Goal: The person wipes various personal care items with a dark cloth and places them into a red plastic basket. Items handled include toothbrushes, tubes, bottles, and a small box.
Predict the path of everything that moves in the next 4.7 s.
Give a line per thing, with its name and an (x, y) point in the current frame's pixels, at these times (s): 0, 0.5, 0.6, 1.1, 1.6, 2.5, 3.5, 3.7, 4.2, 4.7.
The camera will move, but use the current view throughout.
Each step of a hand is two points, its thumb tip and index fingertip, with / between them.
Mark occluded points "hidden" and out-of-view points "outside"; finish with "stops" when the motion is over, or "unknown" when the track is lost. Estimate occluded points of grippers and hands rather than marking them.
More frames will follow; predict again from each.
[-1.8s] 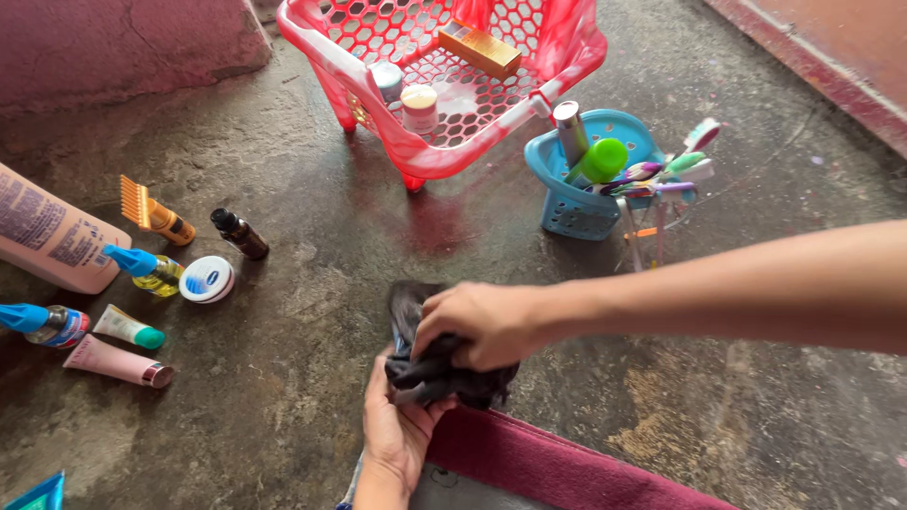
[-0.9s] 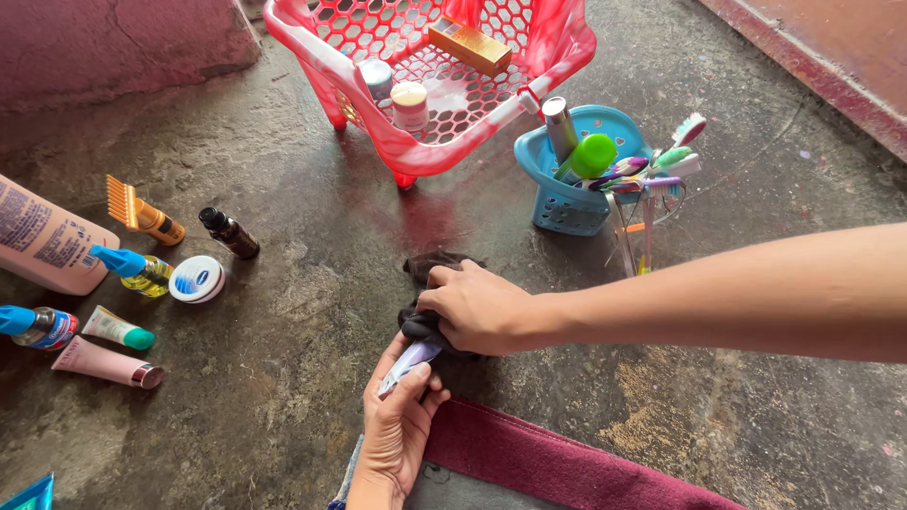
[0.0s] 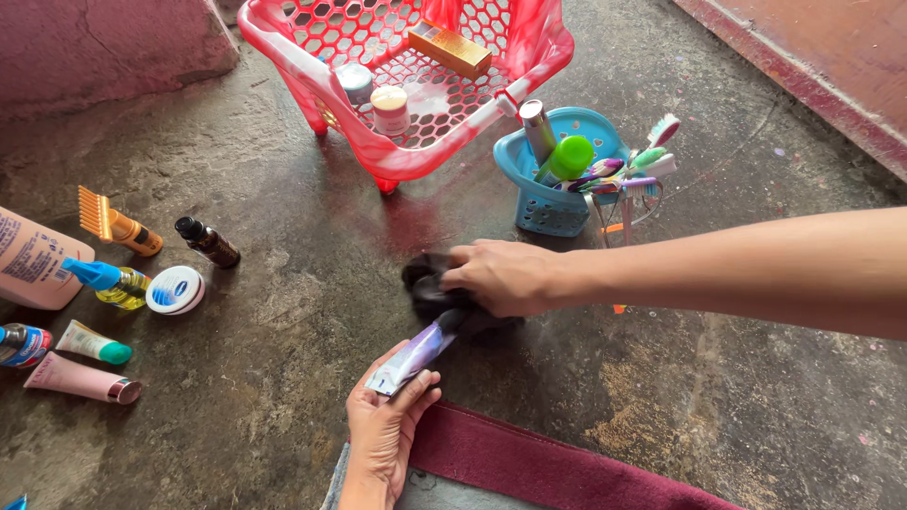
dark cloth: (446, 290) (429, 348) (432, 350) (403, 386) (424, 325) (555, 226) stops
purple tube with blue cap: (415, 354) (389, 371) (382, 371) (354, 387) (383, 364) (388, 281) (605, 78) (605, 81) (599, 80) (582, 99)
left hand: (426, 376)/(410, 344) (389, 355)/(399, 367) (376, 358)/(395, 369) (327, 374)/(375, 349) (326, 367)/(376, 386) (320, 320)/(385, 316) outside/(528, 74) (527, 81)/(515, 132) (564, 139)/(542, 159) (598, 106)/(579, 121)
right hand: (477, 303)/(445, 290) (470, 370)/(409, 327) (474, 370)/(416, 323) (412, 383)/(396, 348) (447, 304)/(429, 289) (419, 278)/(403, 249) (619, 52)/(642, 32) (616, 53)/(632, 27) (601, 48)/(616, 24) (613, 128)/(597, 60)

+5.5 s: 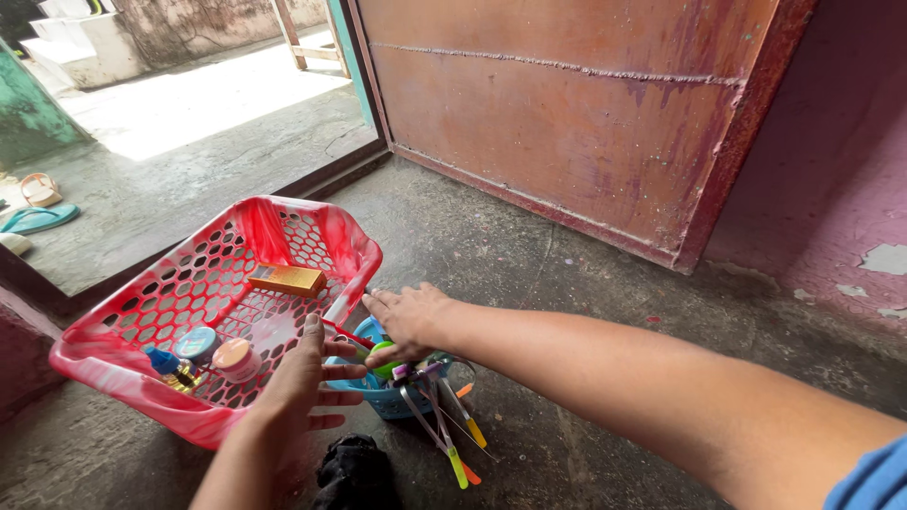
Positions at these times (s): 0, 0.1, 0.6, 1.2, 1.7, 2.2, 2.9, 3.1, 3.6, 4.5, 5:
dark cloth: (353, 475) (353, 475) (353, 475) (353, 475) (353, 475) outside outside outside outside outside outside
left hand: (317, 320)/(359, 355) (328, 332)/(355, 363) (359, 384)/(354, 397) (327, 390)/(328, 376) (326, 438)/(318, 431) outside outside outside outside outside outside
right hand: (364, 366)/(366, 292) (355, 364)/(362, 299) (373, 395)/(387, 390) (405, 413)/(425, 399) (365, 468)/(372, 442) outside outside outside outside outside outside

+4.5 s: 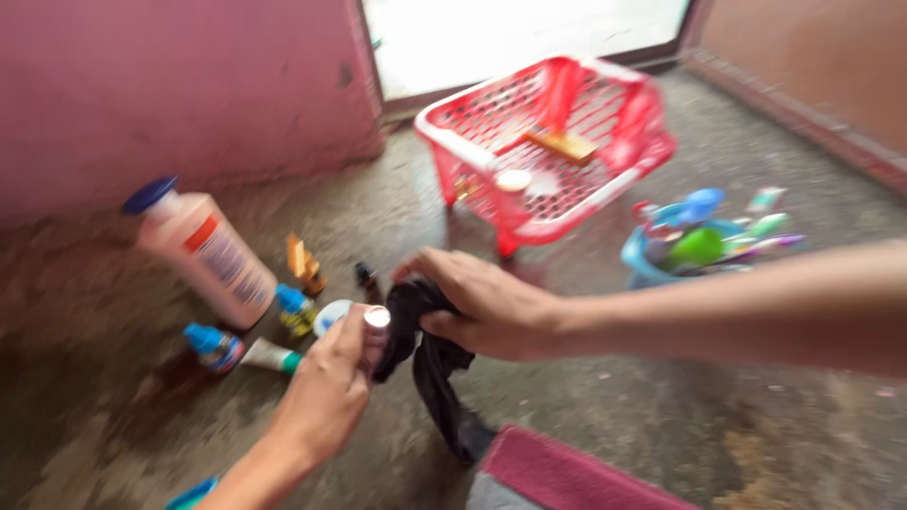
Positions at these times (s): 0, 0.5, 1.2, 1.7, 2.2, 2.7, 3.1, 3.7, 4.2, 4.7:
dark cloth: (432, 354) (619, 316) (693, 376) (570, 376) (554, 400) (577, 418) (574, 418) (571, 439) (577, 399) (536, 413)
pink tube with black label: (373, 337) (512, 261) (485, 328) (504, 396) (524, 467) (503, 439) (499, 431) (500, 430) (540, 478) (523, 491)
left hand: (364, 353)/(368, 305) (574, 272)/(588, 203) (497, 330)/(512, 313) (486, 377)/(527, 339) (475, 430)/(522, 390) (471, 425)/(520, 371) (506, 421)/(540, 390) (519, 424)/(528, 390) (526, 424)/(544, 396) (510, 423)/(536, 417)
right hand: (429, 324)/(407, 280) (547, 164)/(528, 193) (664, 380)/(633, 324) (553, 395)/(526, 347) (562, 426)/(528, 393) (596, 505)/(550, 473) (573, 480)/(539, 436) (590, 471)/(549, 453) (593, 411)/(557, 369) (495, 401)/(500, 378)

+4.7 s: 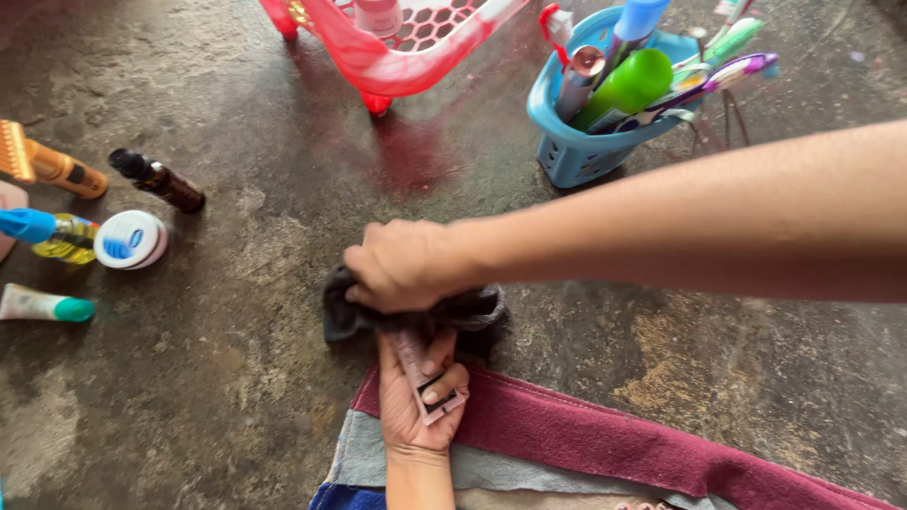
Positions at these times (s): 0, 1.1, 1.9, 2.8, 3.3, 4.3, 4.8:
dark cloth: (411, 309) (461, 302) (494, 275) (518, 214) stops
pink tube with black label: (422, 374) (448, 369) (437, 339) outside outside outside outside
left hand: (380, 327)/(410, 315) (411, 336)/(454, 311) (420, 316)/(420, 267) (627, 182)/outside (585, 251)/(623, 111) (604, 183)/(632, 52) (423, 219)/(339, 165)
right hand: (354, 305)/(365, 272) (438, 282)/(416, 296) (502, 267)/(483, 216) outside outside outside outside

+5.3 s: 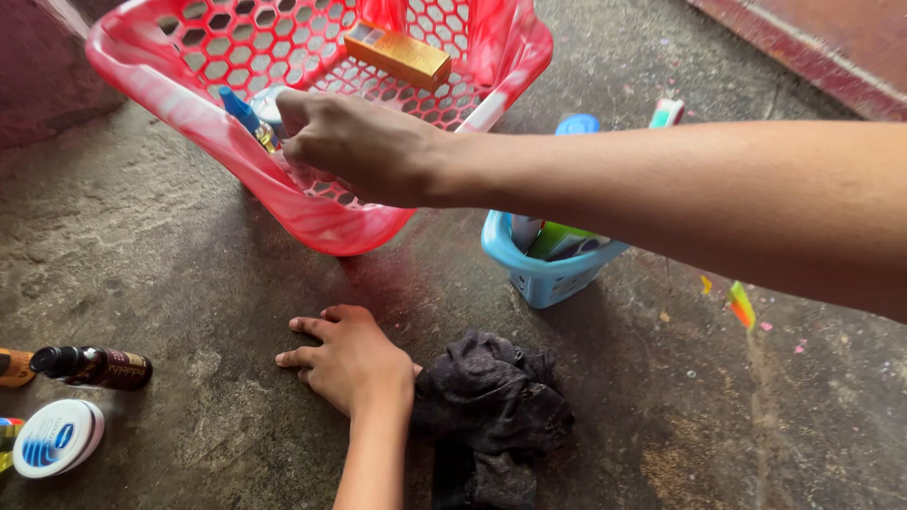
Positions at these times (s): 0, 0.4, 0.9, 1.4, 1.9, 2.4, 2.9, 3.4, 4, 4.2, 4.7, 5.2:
pink tube with black label: (300, 167) (307, 177) (318, 179) stops
pinkish tube with metallic cap: (526, 231) (526, 231) (526, 231) (526, 231) (487, 176) (437, 105) (372, 13) (268, 146) (289, 177) stops
small blue toothbrush basket: (556, 256) (556, 256) (556, 256) (556, 256) (556, 256) (554, 258) (538, 237) (532, 216) (577, 193) (551, 245) (517, 234) (535, 246)
left hand: (405, 368)/(322, 307) (392, 356)/(326, 292) (386, 361)/(351, 307) (472, 309)/(457, 214) (492, 345)/(468, 217) (499, 361)/(474, 237) (495, 279)/(486, 259) (515, 285)/(510, 259) (547, 296)/(525, 262) (544, 294)/(505, 252) (519, 278)/(494, 261) (516, 277)/(495, 286)
right hand: (330, 182)/(317, 180) (334, 196)/(321, 193) (464, 142)/(433, 112) (601, 212)/(581, 124) (515, 283)/(470, 201) (527, 164)/(524, 127) outside (313, 141)/(316, 128) (346, 198)/(345, 193) (370, 175)/(349, 162) (582, 276)/(590, 242) (588, 282)/(578, 195)

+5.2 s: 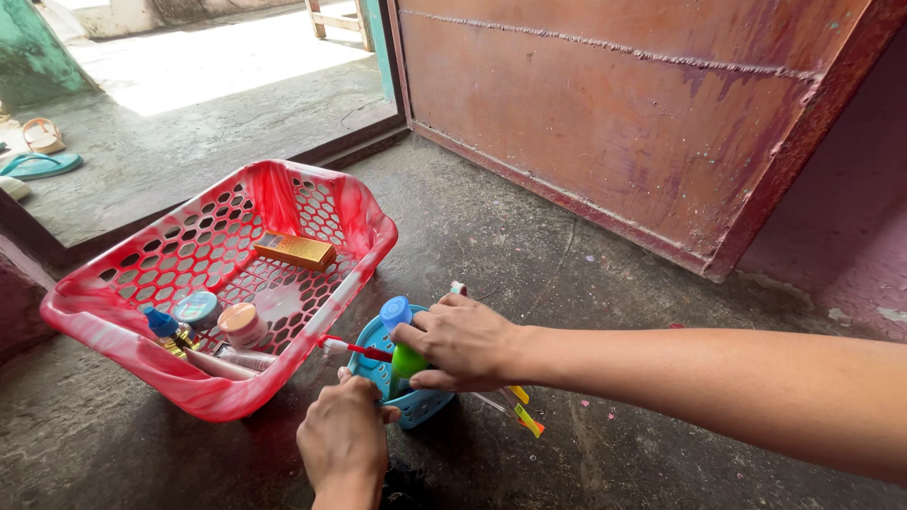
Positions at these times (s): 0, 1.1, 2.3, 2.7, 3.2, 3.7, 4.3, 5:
purple tube with blue cap: (398, 317) (398, 317) (398, 317) (398, 317) (468, 289) (320, 278) (249, 322) (267, 352)
green tube: (407, 364) (445, 232) hidden (584, 283) (561, 304) (454, 285) (382, 317) (366, 331)
small blue toothbrush basket: (404, 374) (411, 358) (502, 346) (501, 327) stops
red plastic basket: (224, 288) (224, 288) (224, 288) (224, 288) (213, 279) (222, 324) (193, 372) (215, 379)
left hand: (385, 399)/(372, 408) (407, 392)/(380, 379) (499, 392)/(465, 332) (378, 419)/(358, 357) (281, 369)/(283, 329) (188, 446)/(217, 405) (251, 444)/(228, 441) (286, 435)/(282, 436)
right hand: (419, 392)/(406, 337) (445, 180)/(453, 176) (486, 309)/(476, 291) (501, 279)/(480, 253) (465, 290)/(468, 271) (331, 274)/(343, 250) (257, 315)/(273, 285) (266, 354)/(283, 329)

